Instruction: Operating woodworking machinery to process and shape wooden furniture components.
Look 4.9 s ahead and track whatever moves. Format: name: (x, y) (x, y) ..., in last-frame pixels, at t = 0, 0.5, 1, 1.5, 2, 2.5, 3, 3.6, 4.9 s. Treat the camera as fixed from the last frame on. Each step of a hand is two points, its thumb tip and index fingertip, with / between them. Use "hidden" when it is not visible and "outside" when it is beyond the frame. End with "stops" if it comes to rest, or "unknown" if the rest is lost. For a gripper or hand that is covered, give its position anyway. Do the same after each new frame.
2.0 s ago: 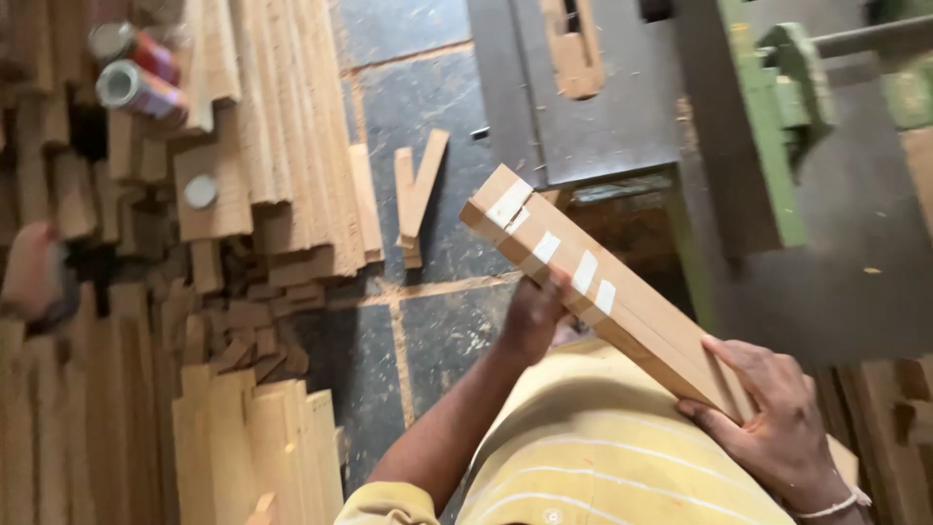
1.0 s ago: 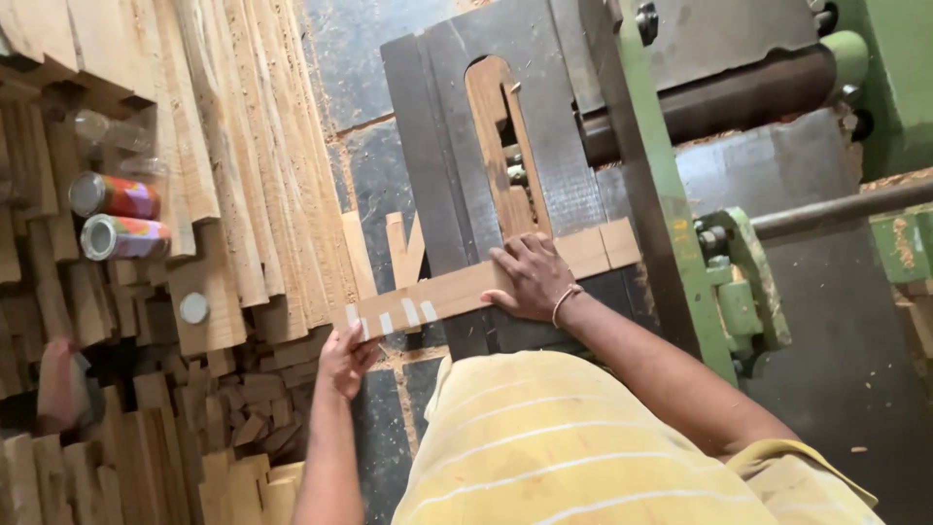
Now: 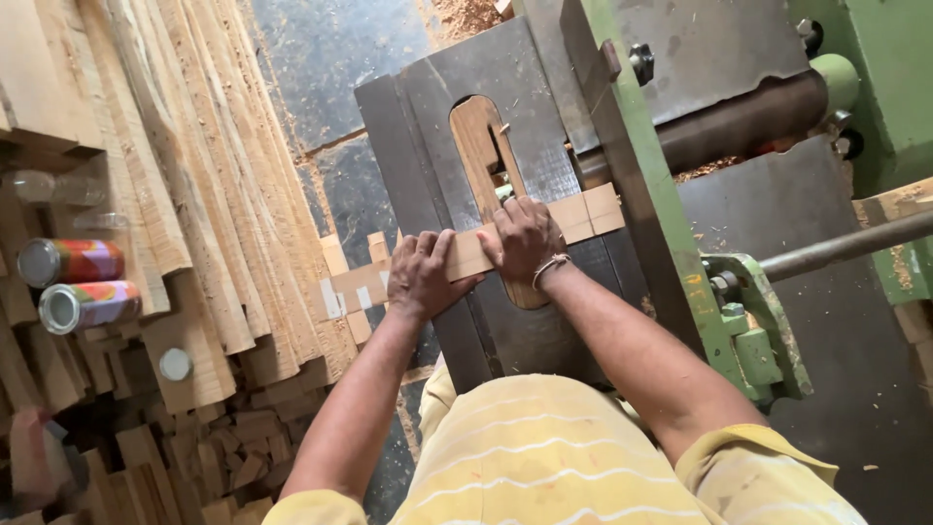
wooden rail with white tape marks: (474, 252) (471, 236) (468, 229) (466, 221) (466, 216) (464, 212) (461, 210) (458, 254) (497, 239)
strip of white tape: (329, 299) (324, 283) (320, 274) (320, 272) (318, 268) (318, 268) (317, 269) (317, 307) (358, 292)
left hand: (478, 280)/(451, 233) (475, 267)/(445, 219) (471, 258)/(442, 212) (468, 254)/(440, 206) (467, 249)/(438, 201) (466, 245)/(436, 198) (465, 241)/(432, 196) (459, 284)/(432, 231) (497, 268)/(470, 220)
right hand: (482, 235)/(499, 219) (477, 220)/(495, 206) (473, 211)/(493, 196) (472, 204)/(492, 195) (469, 198)/(489, 189) (469, 193)/(486, 184) (465, 192)/(483, 181) (461, 246)/(482, 229) (499, 227)/(517, 208)

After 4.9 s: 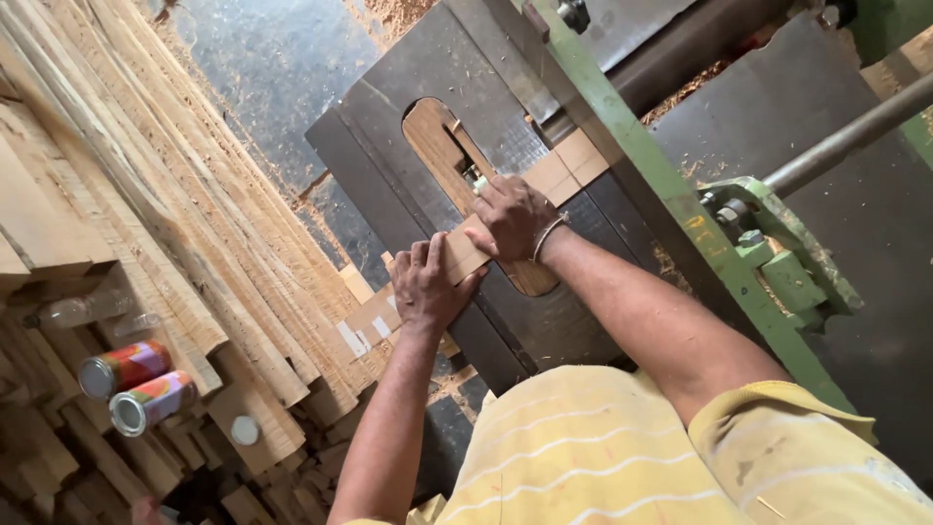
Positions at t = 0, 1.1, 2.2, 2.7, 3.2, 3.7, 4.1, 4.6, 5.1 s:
wooden rail with white tape marks: (472, 245) (457, 218) (484, 286) (467, 241) (439, 220) (411, 230) (467, 334) (470, 295) (461, 249)
strip of white tape: (350, 338) (333, 313) (357, 372) (342, 336) (360, 356) (461, 290) (550, 232) (587, 225) (574, 170)
left hand: (483, 273)/(441, 234) (467, 249)/(423, 210) (491, 320)/(459, 272) (481, 272)/(438, 231) (452, 264)/(394, 232) (502, 343)/(454, 309) (483, 374)/(443, 319) (479, 322)/(450, 270) (465, 281)/(438, 230)
right hand: (470, 234)/(483, 209) (454, 208)/(468, 184) (492, 276)/(504, 253) (468, 225)/(481, 203) (438, 200)/(439, 165) (435, 280)/(415, 222) (484, 353)/(462, 300) (480, 277)/(493, 252) (469, 229)/(484, 206)

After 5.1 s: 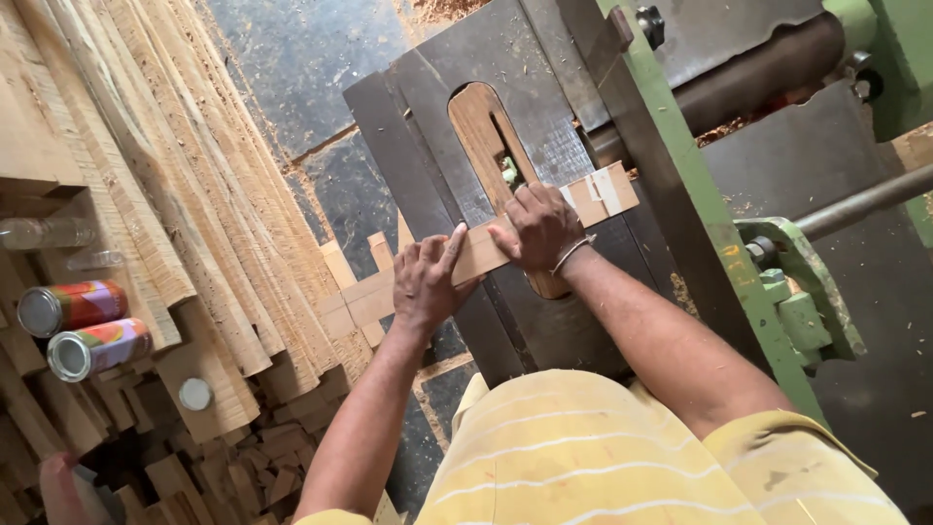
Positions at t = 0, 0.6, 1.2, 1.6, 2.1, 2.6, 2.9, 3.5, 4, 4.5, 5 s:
wooden rail with white tape marks: (481, 249) (477, 232) (474, 219) (470, 213) (457, 209) (506, 264) (504, 248) (493, 216) (478, 189) (457, 215) (495, 243)
strip of white tape: (606, 191) (600, 168) (590, 147) (583, 135) (561, 115) (632, 205) (626, 180) (609, 149) (595, 121) (563, 130) (624, 188)
left hand: (478, 282)/(461, 226) (473, 267)/(454, 211) (471, 252)/(448, 198) (467, 248)/(442, 193) (463, 239)/(432, 191) (504, 297)/(488, 243) (498, 278)/(484, 224) (485, 249)/(467, 197) (472, 226)/(452, 171) (461, 247)/(429, 196) (490, 275)/(474, 220)
right hand: (493, 231)/(512, 211) (485, 214)/(507, 196) (479, 199)/(501, 182) (473, 192)/(494, 174) (462, 185)/(477, 163) (518, 245)/(536, 230) (515, 228)/(533, 210) (499, 200)/(517, 178) (482, 173)/(502, 154) (458, 194)/(477, 175) (507, 226)/(526, 207)

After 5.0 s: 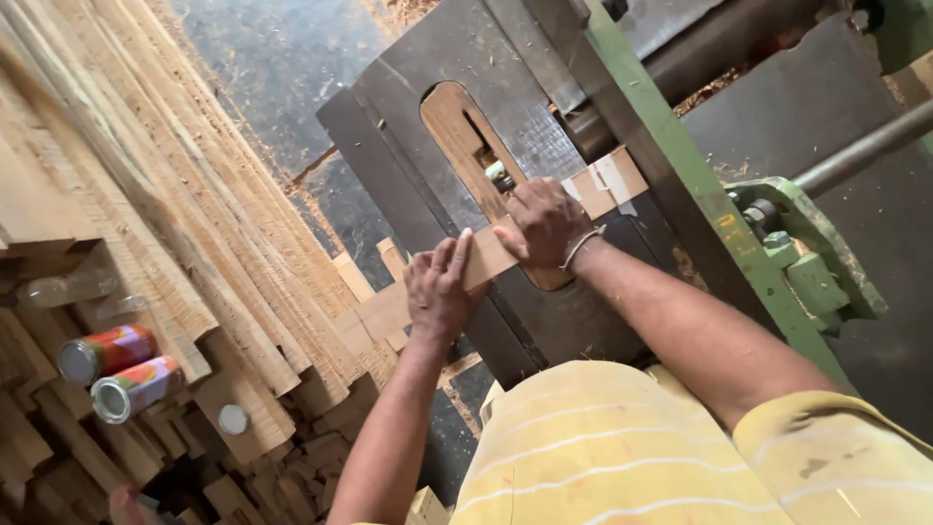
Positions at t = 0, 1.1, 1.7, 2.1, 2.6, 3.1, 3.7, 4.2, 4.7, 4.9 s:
wooden rail with white tape marks: (490, 251) (445, 250) (439, 507) (452, 510) outside (456, 453) (467, 488) (476, 469) (489, 462) (484, 465)
strip of white tape: (614, 179) (542, 145) (587, 439) (622, 433) (667, 296) (745, 410) hidden hidden hidden hidden
left hand: (490, 282)/(466, 230) (446, 285)/(424, 234) outside/(447, 462) outside/(448, 471) outside/(452, 510) (441, 514)/(454, 460) outside/(458, 461) (445, 482)/(455, 476) (476, 437)/(488, 460) (475, 438)/(493, 458)
right hand: (499, 232)/(516, 211) (443, 239)/(445, 223) (607, 456)/(601, 444) (618, 415)/(631, 414) (695, 275)/(702, 276) (739, 380)/(728, 372) (761, 411)/(754, 402) (622, 393)/(608, 324) (599, 365)/(589, 353) (596, 365)/(587, 353)

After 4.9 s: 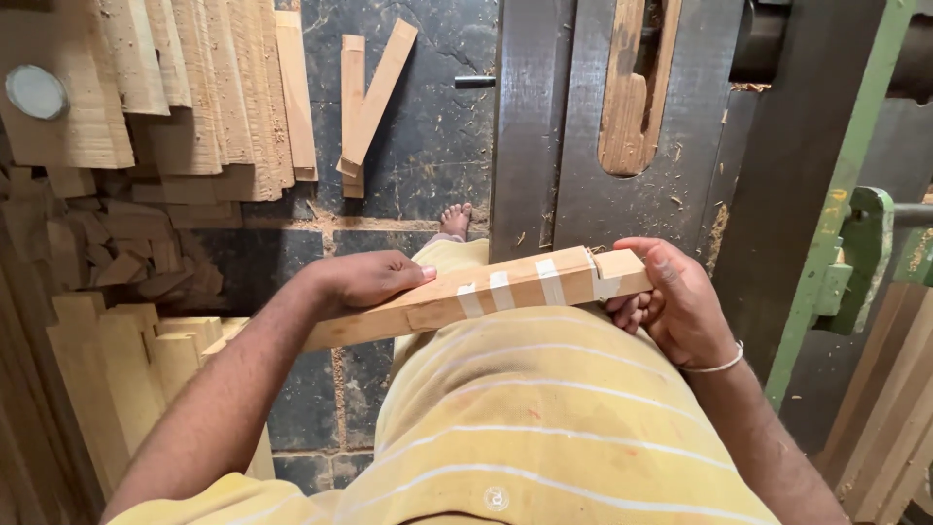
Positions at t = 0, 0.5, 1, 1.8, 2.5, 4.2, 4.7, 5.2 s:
wooden rail with white tape marks: (437, 303) (413, 294) (366, 320) (326, 175) (378, 263) hidden hidden hidden
left hand: (436, 274)/(429, 307) (429, 270)/(429, 299) (388, 291)/(391, 299) (371, 220)/(365, 197) (395, 258)/(395, 259) unknown
right hand: (661, 254)/(620, 249) (656, 232)/(617, 222) (678, 236)/(655, 227) (736, 246)/(716, 235) (721, 285)/(702, 270) outside outside outside

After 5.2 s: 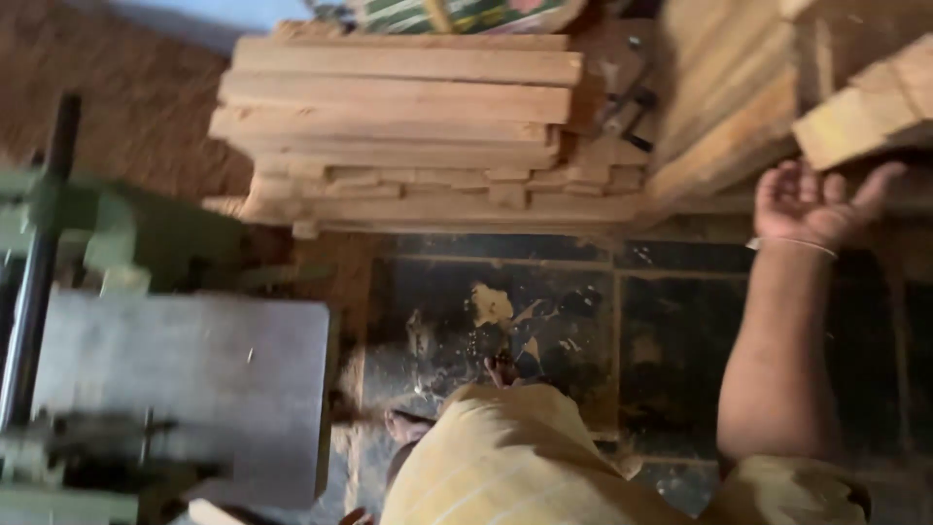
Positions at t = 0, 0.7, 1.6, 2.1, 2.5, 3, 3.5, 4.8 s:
bundle of wooden rails: (875, 105) outside (806, 239) (559, 506) outside (409, 475) (371, 429) outside
right hand: (907, 168)/(837, 156) outside (704, 142)/(655, 161) (548, 454)/(528, 474) outside outside/(474, 496) (466, 505)/(444, 411) outside

